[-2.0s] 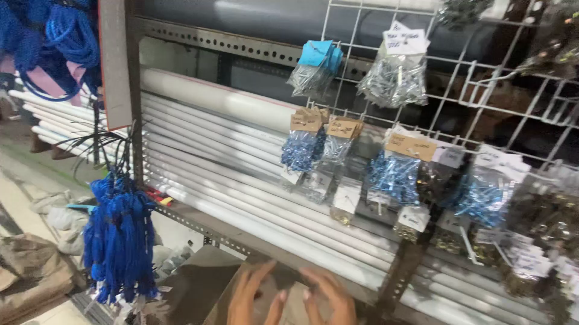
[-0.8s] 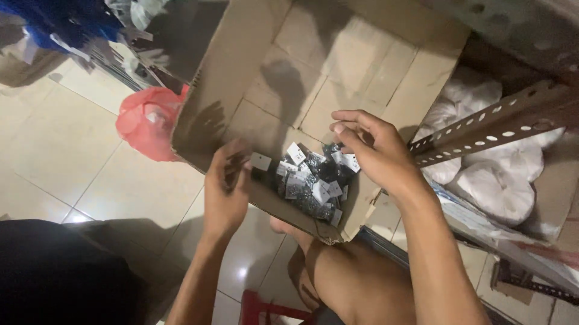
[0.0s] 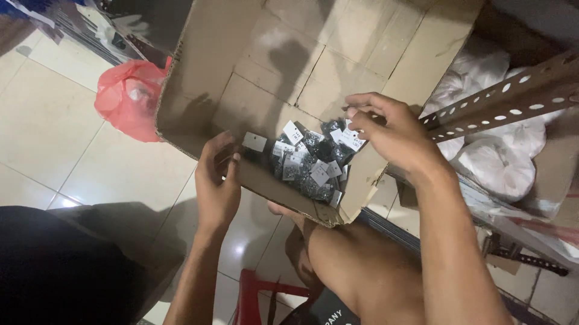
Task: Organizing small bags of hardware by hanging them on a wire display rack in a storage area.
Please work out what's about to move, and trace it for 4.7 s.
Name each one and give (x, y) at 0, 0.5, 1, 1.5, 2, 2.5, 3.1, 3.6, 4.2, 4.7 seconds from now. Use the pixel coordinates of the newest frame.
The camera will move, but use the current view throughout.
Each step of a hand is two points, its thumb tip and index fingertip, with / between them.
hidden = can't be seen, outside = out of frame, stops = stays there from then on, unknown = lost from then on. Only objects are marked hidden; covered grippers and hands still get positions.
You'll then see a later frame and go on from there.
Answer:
bag of black screws with white 6x1¼ label: hidden (344, 143) (344, 143) (344, 139) (353, 126) (374, 97) (360, 113) (300, 323) outside hidden
bag of black screws with white 6x1¼ label: hidden hidden hidden hidden hidden (350, 122) (317, 120) (242, 189) (239, 271) (447, 79)
left hand: (234, 154)/(233, 135) (252, 147)/(254, 131) (292, 147)/(290, 136) (333, 134)/(348, 131) (349, 120)/(351, 107) (342, 126)/(346, 111) (324, 108)/(323, 102) (242, 171)/(244, 157) (208, 269)/(198, 235) (478, 107)/(424, 6)
right hand: (350, 118)/(347, 101) (351, 117)/(350, 102) (366, 114)/(360, 99) (381, 109)/(371, 100) (364, 130)/(357, 111) (381, 86)/(376, 83) (358, 103)/(354, 93) (300, 191)/(308, 173) (315, 231)/(312, 211) unknown

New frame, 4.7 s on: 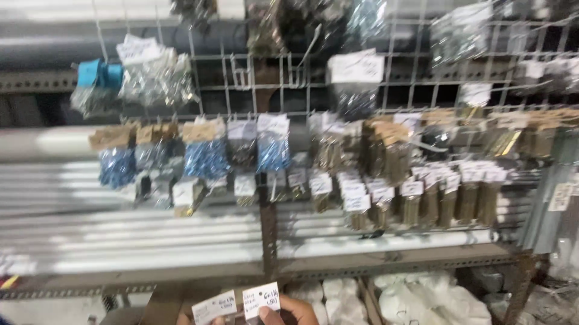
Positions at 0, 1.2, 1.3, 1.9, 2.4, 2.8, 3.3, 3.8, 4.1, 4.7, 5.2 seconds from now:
bag of black screws with white 6x1¼ label: (262, 309) (356, 204) (357, 204) (355, 209) (381, 208) (376, 217) (376, 217) (376, 219) (373, 217) (341, 186) (313, 86)
bag of black screws with white 6x1¼ label: (215, 313) (289, 200) (287, 199) (282, 203) (292, 205) (289, 213) (287, 215) (285, 216) (294, 215) (275, 187) (251, 152)
left hand: (221, 315)/(206, 305) (298, 188)/(288, 186) (296, 188)/(286, 188) (289, 191)/(277, 188) (302, 196)/(289, 190) (298, 205)/(285, 199) (296, 220)/(278, 202) (291, 214)/(277, 208) (299, 202)/(289, 192) (275, 170)/(273, 162) (249, 124)/(254, 123)
right hand: (262, 307)/(259, 298) (360, 191)/(365, 186) (361, 191)/(366, 186) (360, 195)/(363, 189) (371, 193)/(393, 223) (381, 205)/(382, 202) (384, 204)/(386, 204) (383, 204)/(384, 202) (380, 195)/(384, 199) (347, 165)/(353, 164) (317, 70)/(298, 85)

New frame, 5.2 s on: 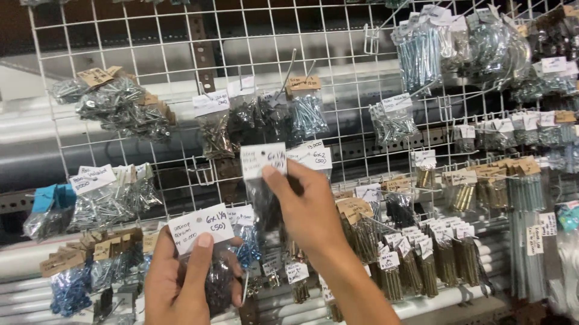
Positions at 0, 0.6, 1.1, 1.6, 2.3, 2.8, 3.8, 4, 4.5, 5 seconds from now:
bag of black screws with white 6x1¼ label: (211, 257) (208, 266) (209, 269) (202, 276) (183, 283) (182, 291) outside outside outside hidden
white wire display hook: (287, 78) (287, 78) (287, 78) (287, 78) (287, 65) (287, 29) (244, 210) (236, 232) (279, 258) (314, 296)
bag of black screws with small price label: hidden hidden hidden hidden (275, 110) (271, 72) (199, 289) (186, 306) (242, 321) outside
bag of black screws with small price label: hidden hidden hidden hidden (264, 112) (260, 74) (170, 285) (159, 299) (212, 305) outside
left hand: (206, 231)/(213, 225) (203, 241)/(209, 228) (206, 244)/(212, 233) (196, 251)/(199, 236) (177, 258)/(184, 244) (177, 266)/(184, 253) (114, 293)/(154, 260) (112, 299)/(144, 271) (179, 286)/(183, 278) (254, 304)/(250, 287)
right hand: (267, 170)/(253, 183) (260, 161)/(248, 177) (261, 168)/(268, 162) (282, 151)/(277, 140) (285, 53)/(274, 67) (305, 15)/(286, 26) (289, 189)/(260, 198) (279, 220)/(249, 225) (330, 247)/(301, 245) (318, 295)/(300, 275)

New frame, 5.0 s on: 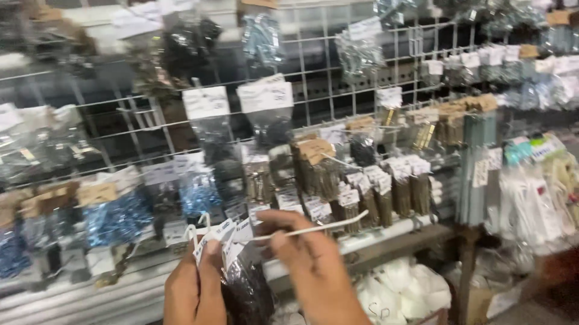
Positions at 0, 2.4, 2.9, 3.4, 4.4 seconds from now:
white wire display hook: (276, 236) hidden hidden (265, 245) (302, 210)
bag of black screws with small price label: (251, 275) (392, 154) (390, 150) (398, 151) (376, 148)
bag of black screws with small price label: (228, 271) hidden hidden (221, 277) (251, 247)
right hand: (276, 234)/(259, 218) (403, 134)/(400, 134) (401, 129)/(398, 129) (412, 128)/(409, 130) (390, 134)/(390, 126)

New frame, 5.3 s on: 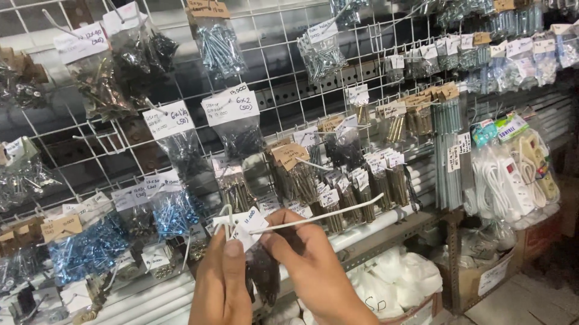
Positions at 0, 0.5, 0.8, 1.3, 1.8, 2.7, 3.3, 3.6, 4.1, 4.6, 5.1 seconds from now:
bag of black screws with white 6x1¼ label: hidden hidden hidden hidden hidden hidden (230, 257) (241, 236) (244, 236) (252, 242) (249, 250)
white wire display hook: (299, 222) (311, 231) (308, 210) (325, 234) (303, 273) (294, 233) (288, 206) (319, 198) (293, 104) (287, 118) (286, 86)
bag of black screws with small price label: (256, 255) (287, 255) (281, 267) (282, 270) (279, 279) (370, 153) (354, 154) (343, 146) stops
left hand: (233, 247)/(225, 231) (237, 254)/(260, 259) (260, 280)/(253, 239) (253, 271)/(260, 257) (250, 270)/(251, 252) unknown
right hand: (264, 234)/(263, 229) (279, 234)/(284, 236) (272, 242)/(265, 240) (272, 243)/(269, 235) (271, 249)/(263, 249) (370, 138)/(368, 128) (362, 145)/(360, 133) (373, 177)/(362, 135) (327, 101)/(310, 101) (291, 118)/(281, 119) (301, 84)/(288, 85)

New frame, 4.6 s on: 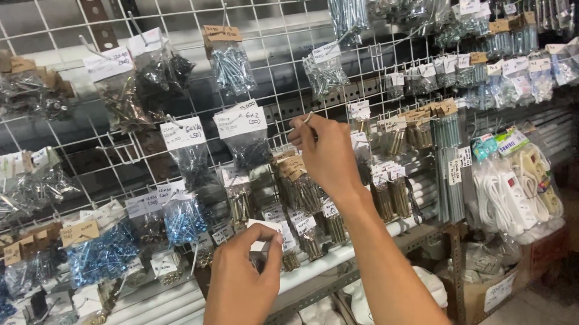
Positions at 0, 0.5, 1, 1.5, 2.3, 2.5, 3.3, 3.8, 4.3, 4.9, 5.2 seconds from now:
bag of black screws with white 6x1¼ label: (261, 246) (258, 254) (260, 257) (268, 263) (288, 237) (302, 205) (318, 109) (320, 110) (314, 117) (304, 122) (293, 137)
white wire display hook: (297, 128) (297, 99) (290, 99) (288, 96) (288, 96) (288, 96) hidden hidden hidden hidden hidden
left hand: (277, 239)/(279, 249) (274, 246)/(276, 256) (277, 250)/(278, 262) (275, 262)/(290, 257) (274, 225)/(282, 224) (277, 197)/(280, 191) (299, 83)/(303, 98) (305, 81)/(303, 99) (301, 89)/(299, 95) (294, 89)/(292, 92) (280, 110)/(277, 100)
right hand: (299, 129)/(290, 130) (310, 97)/(297, 98) (298, 90)/(288, 100) (304, 113)/(298, 96) (294, 204)/(297, 210) (310, 171)/(305, 175) (321, 75)/(318, 76) (325, 78)/(324, 70) (316, 86)/(316, 77) (301, 86)/(306, 80) (291, 106)/(293, 99)

